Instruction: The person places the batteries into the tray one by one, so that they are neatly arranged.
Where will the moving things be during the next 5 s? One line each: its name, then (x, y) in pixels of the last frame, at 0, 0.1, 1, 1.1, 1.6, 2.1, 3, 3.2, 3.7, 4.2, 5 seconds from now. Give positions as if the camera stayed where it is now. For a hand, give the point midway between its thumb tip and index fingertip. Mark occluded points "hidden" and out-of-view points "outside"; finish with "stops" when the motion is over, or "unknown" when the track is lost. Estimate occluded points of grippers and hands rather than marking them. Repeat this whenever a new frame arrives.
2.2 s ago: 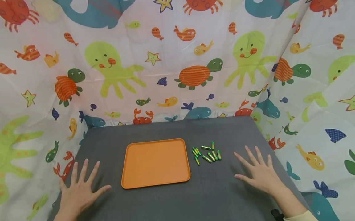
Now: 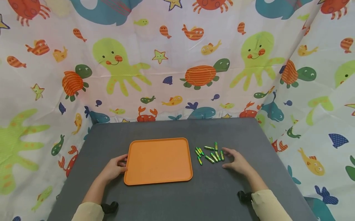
green and gold battery: (222, 155) (222, 155) (226, 156) (225, 154) (213, 152) (204, 150) (185, 148) (180, 148) (170, 148) (160, 151) (151, 156)
right hand: (223, 156) (222, 156) (225, 155) (224, 153) (212, 151) (203, 150) (185, 148) (180, 148) (170, 148) (160, 151) (151, 156)

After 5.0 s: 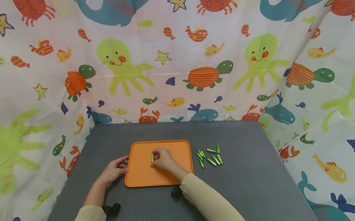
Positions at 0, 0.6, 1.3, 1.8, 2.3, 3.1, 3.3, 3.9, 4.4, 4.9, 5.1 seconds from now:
right hand: (153, 157) (153, 157) (161, 146) (172, 144) (188, 141) (212, 140) (218, 141) (220, 145) stops

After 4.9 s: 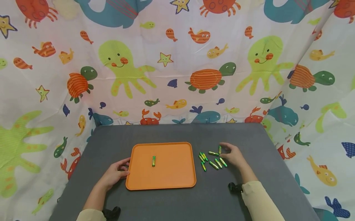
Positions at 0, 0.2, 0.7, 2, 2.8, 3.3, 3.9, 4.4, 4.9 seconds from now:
green and gold battery: (220, 150) (220, 150) (224, 149) (213, 142) (200, 144) (189, 146) (176, 150) (167, 154) (160, 158)
right hand: (220, 148) (220, 149) (223, 148) (213, 142) (200, 144) (189, 146) (177, 149) (168, 153) (162, 157)

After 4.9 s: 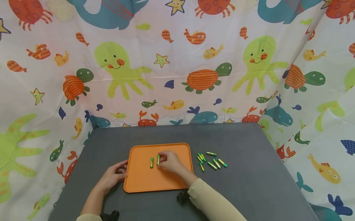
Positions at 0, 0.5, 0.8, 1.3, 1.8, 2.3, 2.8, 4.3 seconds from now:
right hand: (159, 158) (157, 160) (158, 160) (161, 159) (163, 159) (158, 161) (159, 161) (173, 148)

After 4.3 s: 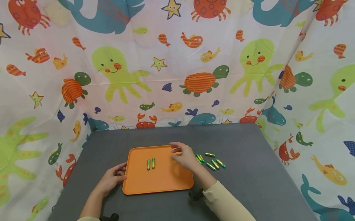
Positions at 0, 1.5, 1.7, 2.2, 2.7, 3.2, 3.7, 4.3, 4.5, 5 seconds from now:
green and gold battery: (221, 163) (221, 163) (221, 163) (222, 167) (219, 161) (204, 158) (188, 157) (174, 155) (172, 156) (164, 159)
right hand: (171, 150) (218, 160) (219, 164) (222, 166) (218, 160) (204, 157) (188, 156) (175, 155) (173, 156) (165, 159)

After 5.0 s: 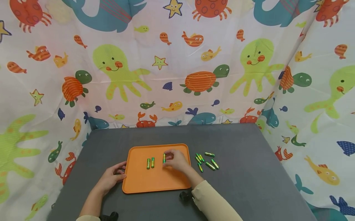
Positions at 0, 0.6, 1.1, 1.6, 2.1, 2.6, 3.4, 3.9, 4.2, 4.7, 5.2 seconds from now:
green and gold battery: (164, 158) (157, 161) (155, 162) stops
right hand: (165, 158) (158, 161) (155, 162) (155, 162) (159, 156) (171, 147) (201, 148) (215, 159) (216, 165) stops

